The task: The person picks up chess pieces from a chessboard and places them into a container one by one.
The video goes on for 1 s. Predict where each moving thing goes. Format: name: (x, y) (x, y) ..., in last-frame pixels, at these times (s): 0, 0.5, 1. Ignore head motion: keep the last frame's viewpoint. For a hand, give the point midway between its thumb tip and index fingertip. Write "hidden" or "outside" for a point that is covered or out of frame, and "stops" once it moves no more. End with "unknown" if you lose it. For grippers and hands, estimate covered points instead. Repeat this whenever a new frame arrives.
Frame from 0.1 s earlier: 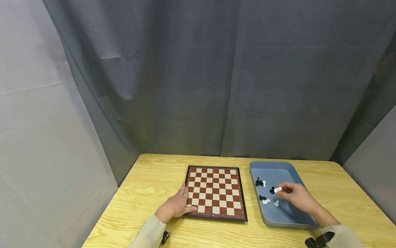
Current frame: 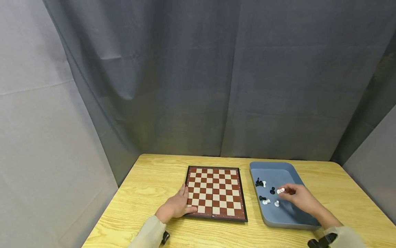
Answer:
white chess piece: (280, 191) (287, 195) (287, 203)
right hand: (280, 191) (288, 196) (289, 196)

